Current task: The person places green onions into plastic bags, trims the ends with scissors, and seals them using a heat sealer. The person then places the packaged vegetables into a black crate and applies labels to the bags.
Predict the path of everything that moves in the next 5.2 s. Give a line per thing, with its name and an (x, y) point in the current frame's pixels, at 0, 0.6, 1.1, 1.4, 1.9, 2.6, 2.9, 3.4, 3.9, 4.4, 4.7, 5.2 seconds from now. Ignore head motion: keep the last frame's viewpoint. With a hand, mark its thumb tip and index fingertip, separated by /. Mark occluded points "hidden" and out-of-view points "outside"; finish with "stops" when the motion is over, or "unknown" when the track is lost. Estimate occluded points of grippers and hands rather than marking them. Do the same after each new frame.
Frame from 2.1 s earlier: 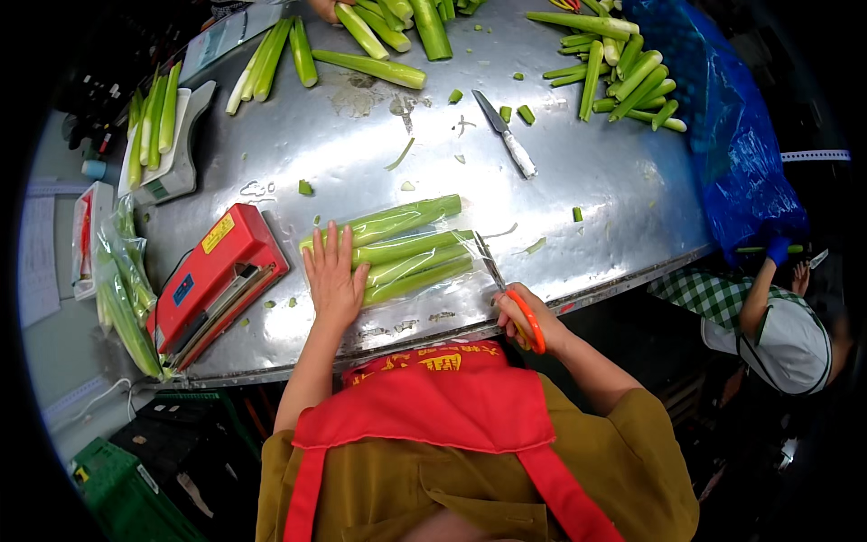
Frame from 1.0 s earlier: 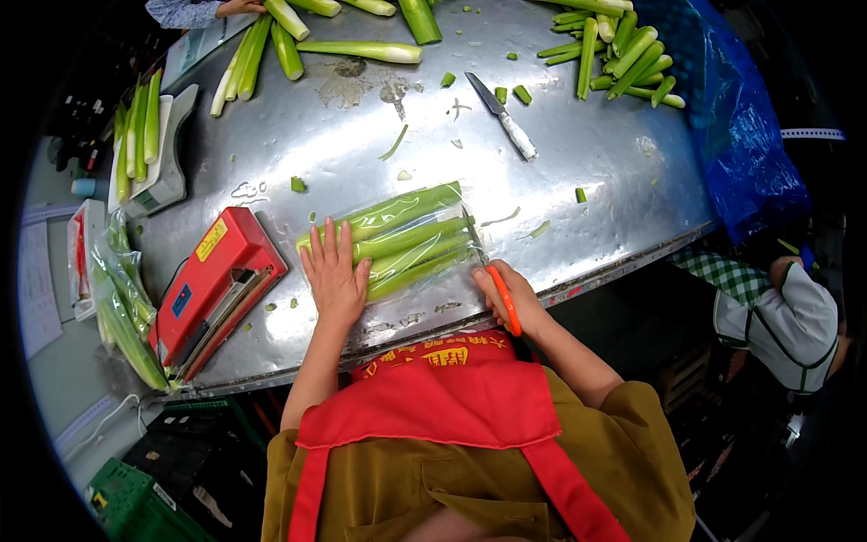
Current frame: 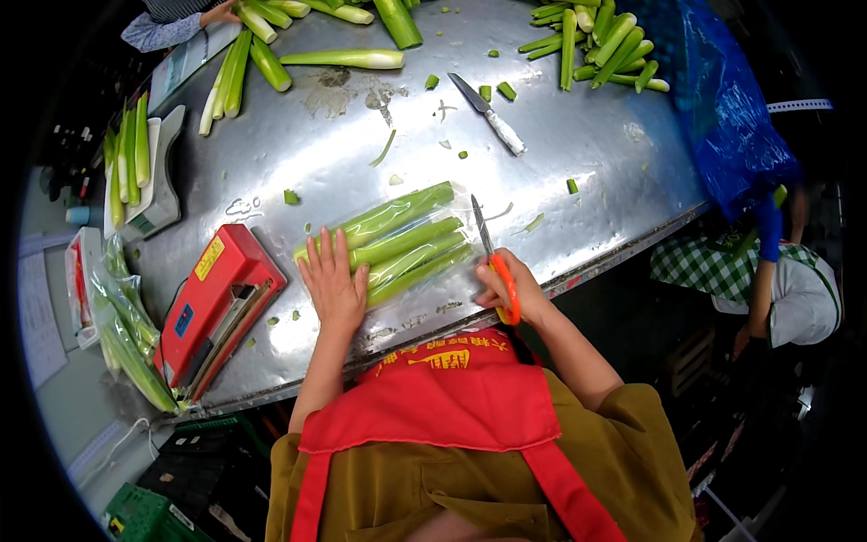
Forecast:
orange and yellow scissors: (496, 267) (496, 259) (492, 264) (487, 265) (473, 254) (465, 252) (466, 252) (467, 254) (465, 254) (486, 246) (564, 204) (562, 204)
left hand: (363, 266)/(339, 232) (370, 232)/(354, 200) (431, 200)/(423, 197) (430, 195)/(427, 196) (416, 187)/(416, 184) (420, 189)/(414, 188) (423, 189)/(415, 188) (423, 190)/(416, 191) (423, 190)/(415, 190) (413, 176)/(409, 180) (388, 153)/(382, 148) (394, 251)/(373, 210)
right hand: (481, 264)/(485, 271) (483, 252)/(485, 269) (472, 259)/(485, 274) (468, 272)/(484, 265) (453, 269)/(470, 247) (447, 256)/(465, 245) (447, 255)/(467, 248) (445, 260)/(465, 251) (444, 259)/(463, 245) (469, 250)/(483, 243) (552, 208)/(571, 196) (534, 145)/(530, 136)

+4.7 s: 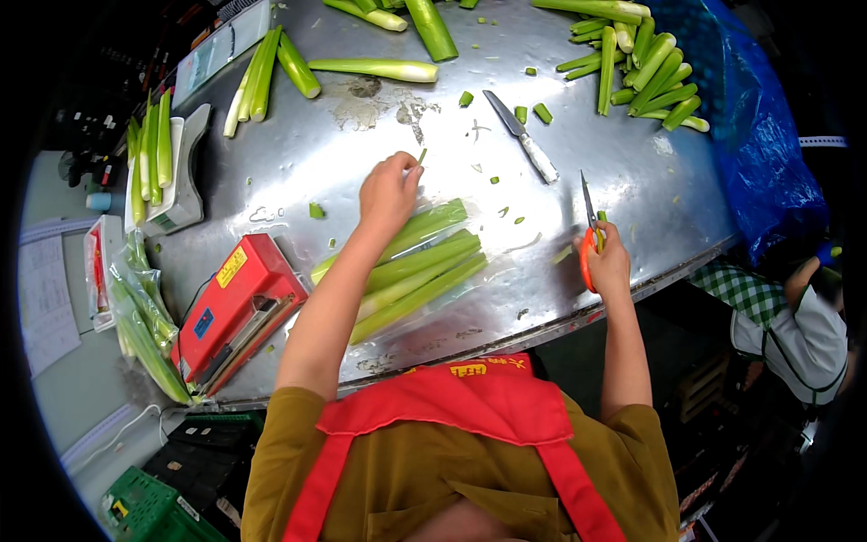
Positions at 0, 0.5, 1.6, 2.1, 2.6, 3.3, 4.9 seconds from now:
clear bag of four green onion stalks: (402, 270) (404, 265) (394, 265) (320, 301) (399, 305) (386, 291) (303, 354)
left hand: (417, 173)/(411, 167) (418, 273)/(399, 231) (358, 202)/(359, 204) (231, 308)/(233, 300) (315, 307)/(315, 301) (304, 306)/(304, 299) (254, 393)/(263, 380)
right hand: (580, 239)/(600, 227) (567, 176)/(564, 164) (502, 279)/(497, 283) (504, 282)/(501, 276) (473, 286)/(463, 229) (676, 180)/(672, 141) (346, 280)/(323, 288)

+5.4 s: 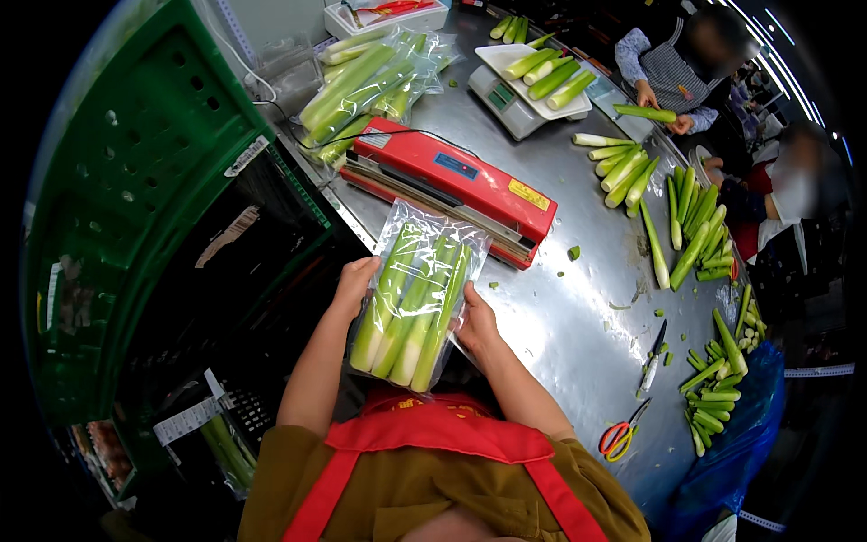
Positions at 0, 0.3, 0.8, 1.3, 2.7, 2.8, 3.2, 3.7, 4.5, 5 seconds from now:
clear bag of four green onion stalks: (417, 301) (406, 291) (410, 278) (409, 279) (400, 287) (398, 286) (400, 287) (401, 291) (374, 298) (313, 368)
left hand: (377, 259)/(385, 262) (370, 246)/(379, 251) (376, 237)/(373, 256) (352, 328)/(378, 319) (345, 325)/(371, 315) (344, 326)/(370, 315) (344, 327)/(369, 319) (343, 335)/(370, 330) (318, 353)/(328, 343) (284, 440)/(283, 412)
right hand: (468, 284)/(449, 281) (460, 272)/(446, 271) (468, 262)/(451, 260) (467, 262)/(451, 260) (420, 161)/(420, 138) (419, 164)/(419, 141) (414, 171)/(412, 147) (411, 176)/(408, 150) (443, 124)/(445, 112) (340, 244)/(351, 248)

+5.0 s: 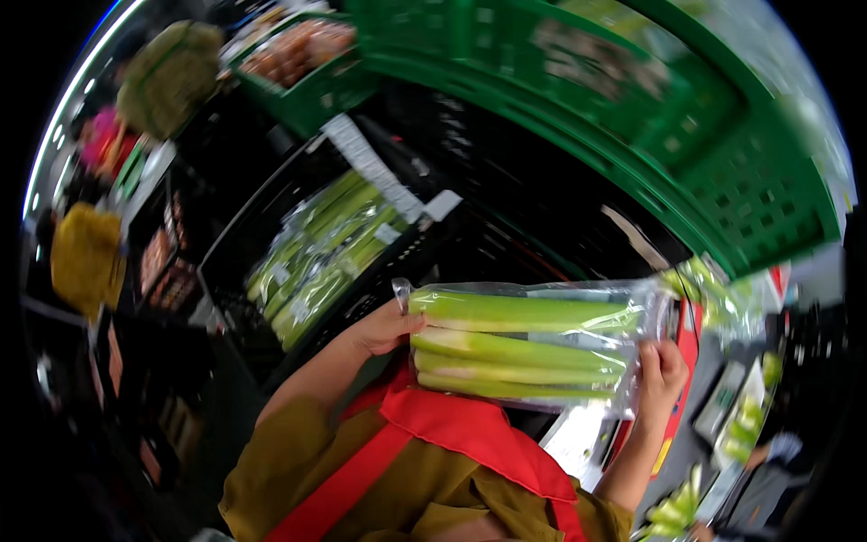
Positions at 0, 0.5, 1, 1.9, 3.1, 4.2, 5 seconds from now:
clear bag of four green onion stalks: (526, 346) (366, 218) (331, 232) (334, 294) (255, 218) (316, 279) (378, 246)
strip of white labels: (379, 172) (379, 172) (379, 172) (379, 172) (379, 172) (372, 184) (357, 164)
left hand: (423, 319)/(443, 304) (286, 226)/(313, 213) (295, 255)/(312, 253) (288, 300)/(288, 311) (301, 261)/(348, 288) (301, 274)/(317, 247) (377, 233)/(377, 204)
right hand: (645, 348)/(641, 356) (474, 126)/(472, 135) (336, 153)/(344, 164) (373, 244)/(379, 249) (266, 201)/(262, 202) (392, 228)/(387, 211) (410, 130)/(405, 125)

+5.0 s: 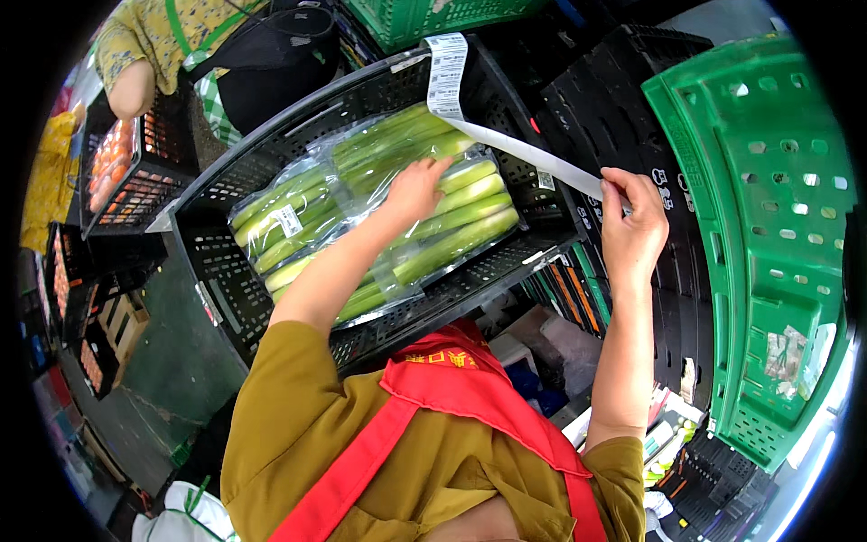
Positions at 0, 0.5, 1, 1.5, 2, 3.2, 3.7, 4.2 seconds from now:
clear bag of four green onion stalks: (440, 221) (445, 218) (473, 252) hidden hidden hidden hidden hidden
strip of white labels: (477, 130) (478, 152) (495, 149) stops
clear bag of three green onion stalks: hidden hidden hidden (714, 390) (694, 362) (651, 536) outside (604, 538)
left hand: (441, 202)/(453, 165) (451, 234)/(462, 201) (494, 252)/(485, 260) (555, 383)/(557, 382) (588, 403)/(584, 394) (644, 480)/(646, 479) (616, 493)/(617, 487) (613, 491)/(614, 487)
right hand: (609, 182)/(610, 174) (555, 256)/(555, 246) (531, 341)/(529, 337) (655, 409)/(650, 406) (687, 391)/(676, 385) outside/(620, 539) outside/(562, 537) outside/(566, 537)

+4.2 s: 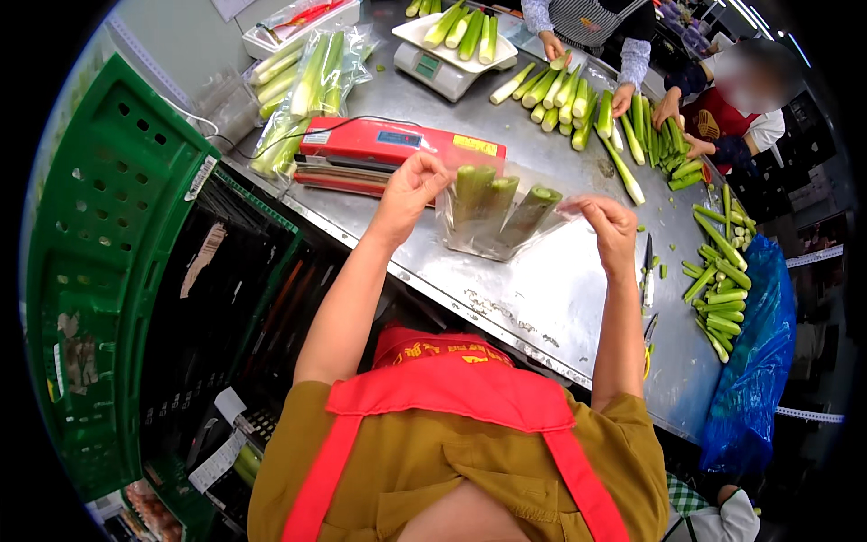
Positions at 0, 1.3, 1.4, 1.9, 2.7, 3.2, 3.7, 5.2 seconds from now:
clear bag of three green onion stalks: (499, 210) (384, 254) (370, 272) (366, 273) (368, 266) (367, 264) (373, 262) (379, 264)
left hand: (445, 177)/(440, 176) (339, 256)/(352, 256) (329, 272)/(342, 272) (334, 259)/(345, 259) (311, 279)/(350, 285) (328, 326)/(350, 305) (327, 321)/(357, 299) (338, 332)/(365, 316)
right hand: (582, 208)/(569, 209) (440, 261)/(424, 268) (423, 275)/(407, 282) (423, 272)/(411, 280) (428, 256)/(408, 266) (424, 260)/(403, 269) (437, 263)/(434, 274) (373, 159)/(363, 138)

